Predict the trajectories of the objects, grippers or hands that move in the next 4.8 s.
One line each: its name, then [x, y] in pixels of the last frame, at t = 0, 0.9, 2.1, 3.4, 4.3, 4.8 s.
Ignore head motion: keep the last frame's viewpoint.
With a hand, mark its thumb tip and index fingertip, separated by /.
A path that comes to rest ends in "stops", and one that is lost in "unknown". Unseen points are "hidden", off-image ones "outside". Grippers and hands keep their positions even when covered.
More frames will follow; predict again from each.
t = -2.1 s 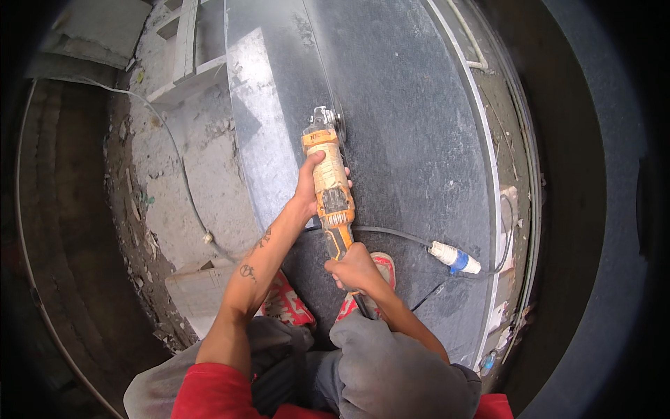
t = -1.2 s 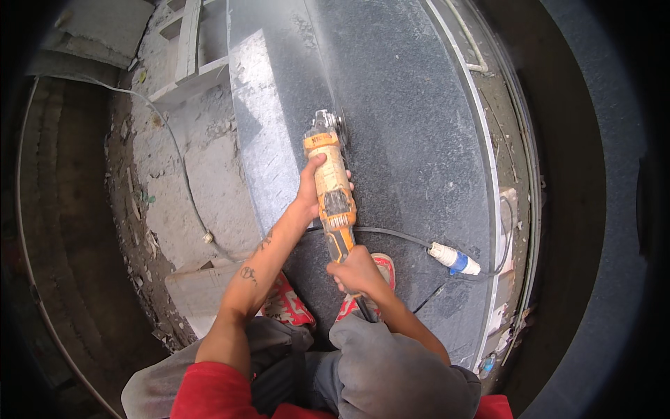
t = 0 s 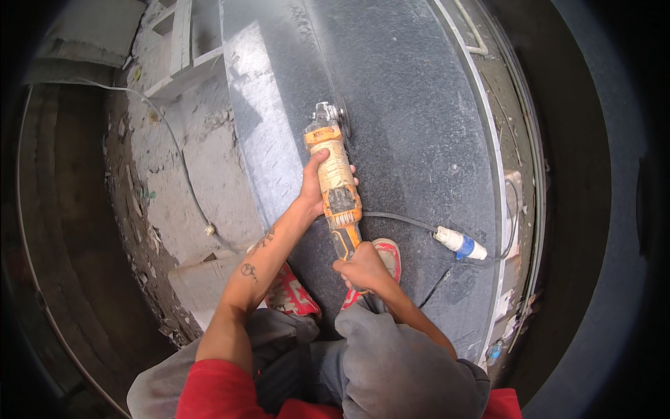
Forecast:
orange angle grinder: [338, 184] [335, 170] [341, 193] [338, 179] [342, 201] [337, 172]
left hand: [324, 149]/[345, 154] [321, 136]/[343, 144] [326, 156]/[349, 164] [325, 144]/[346, 152] [329, 165]/[352, 172] [324, 139]/[346, 148]
right hand: [337, 263]/[344, 272] [336, 251]/[342, 257] [340, 270]/[347, 279] [337, 258]/[344, 266] [343, 279]/[350, 287] [336, 254]/[343, 261]

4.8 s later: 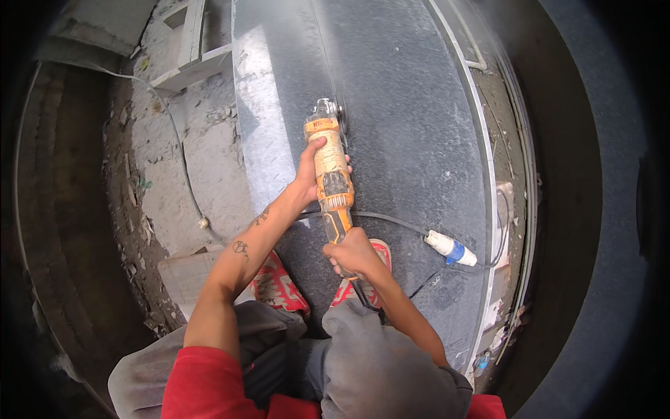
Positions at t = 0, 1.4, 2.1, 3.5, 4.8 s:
orange angle grinder: [333, 172] [336, 205] [339, 212] [335, 196] [336, 201]
left hand: [322, 140]/[343, 150] [325, 169]/[346, 179] [326, 176]/[346, 177] [325, 163]/[346, 173] [326, 166]/[346, 176]
right hand: [328, 251]/[334, 259] [332, 281]/[340, 290] [335, 287]/[344, 296] [332, 275]/[339, 284] [333, 280]/[339, 288]

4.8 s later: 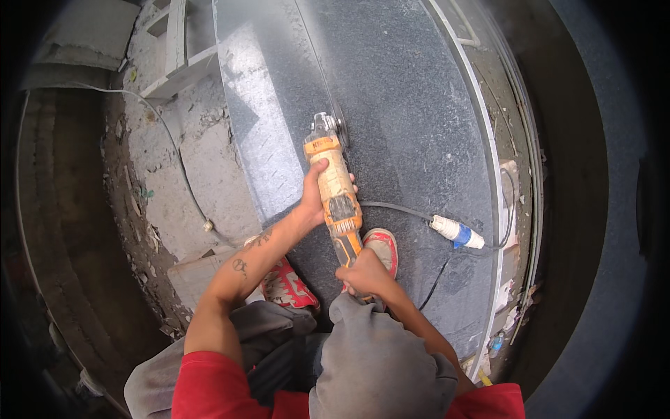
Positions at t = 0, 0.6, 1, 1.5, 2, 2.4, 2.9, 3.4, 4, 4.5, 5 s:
orange angle grinder: [337, 193] [340, 200] [341, 204] [343, 210] [338, 191] [342, 208] [343, 205] [325, 117] [280, 123] [188, 210] [171, 203]
left hand: [323, 158]/[345, 166] [326, 164]/[348, 172] [327, 169]/[350, 177] [329, 176]/[351, 183] [324, 158]/[347, 166] [327, 170]/[349, 177] [331, 173]/[352, 180] [288, 83]/[321, 80] [130, 65]/[181, 40] [182, 270]/[194, 230] [126, 233]/[136, 191]
right hand: [340, 272]/[347, 280] [342, 276]/[351, 284] [343, 282]/[351, 289] [345, 287]/[352, 292] [340, 272]/[347, 279] [345, 283]/[352, 290] [348, 283]/[356, 288] [335, 254]/[337, 233] [359, 199]/[353, 184] [364, 186]/[354, 181] [365, 180]/[358, 175]

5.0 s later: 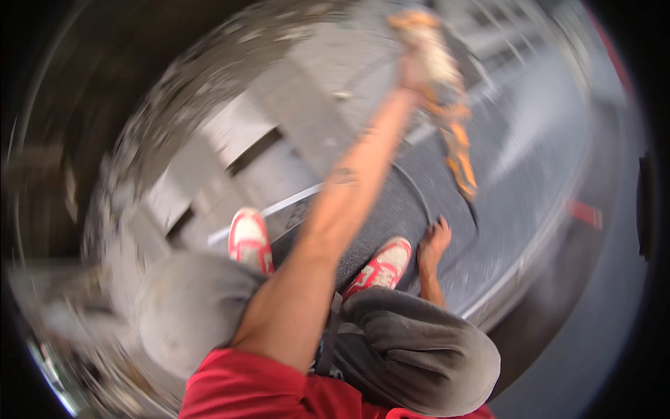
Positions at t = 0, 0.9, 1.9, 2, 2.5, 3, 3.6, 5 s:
orange angle grinder: [442, 89] [442, 113] [472, 162] [478, 159] [489, 65] [571, 175] [428, 209] [422, 220]
power cable with blue and white plug: hidden [373, 331] [293, 180] [219, 85] stops
left hand: [420, 40]/[434, 48] [439, 62]/[472, 78] [517, 108]/[520, 138] [524, 100]/[528, 139] outside/[555, 50] [610, 101]/[589, 112] [457, 188]/[453, 200] [448, 202]/[441, 217]
right hand: [431, 229]/[435, 223] [295, 310]/[295, 300] [243, 242]/[246, 242] [310, 273]/[310, 288] [324, 190]/[326, 174] [452, 261]/[451, 259] [371, 238]/[373, 242] [371, 245]/[372, 250]

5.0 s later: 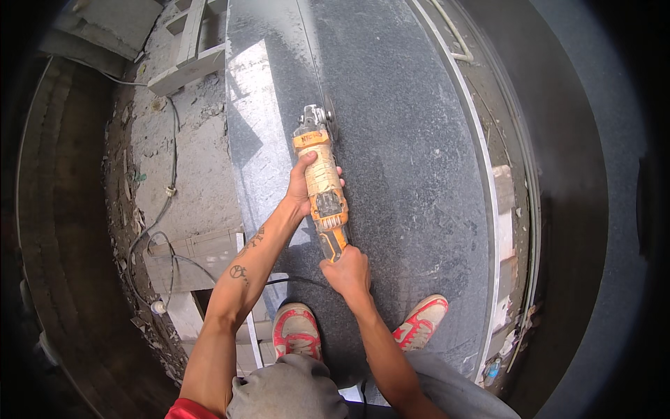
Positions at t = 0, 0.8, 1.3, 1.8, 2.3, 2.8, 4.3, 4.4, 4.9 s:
orange angle grinder: [325, 191] [325, 192] [325, 191] [324, 197] [325, 193] [326, 196] [325, 197] [326, 201] [327, 208]
left hand: [312, 151]/[335, 159] [313, 153]/[334, 162] [313, 153]/[333, 162] [311, 156]/[333, 163] [313, 155]/[334, 164] [314, 158]/[334, 166] [314, 159]/[334, 167] [315, 162]/[336, 170] [316, 170]/[336, 177]
right hand: [327, 262]/[337, 259] [323, 264]/[333, 261] [324, 262]/[333, 260] [325, 269]/[331, 276] [325, 270]/[331, 278] [324, 275]/[332, 281] [324, 275]/[330, 284] [326, 277]/[331, 286] [325, 285]/[331, 292]

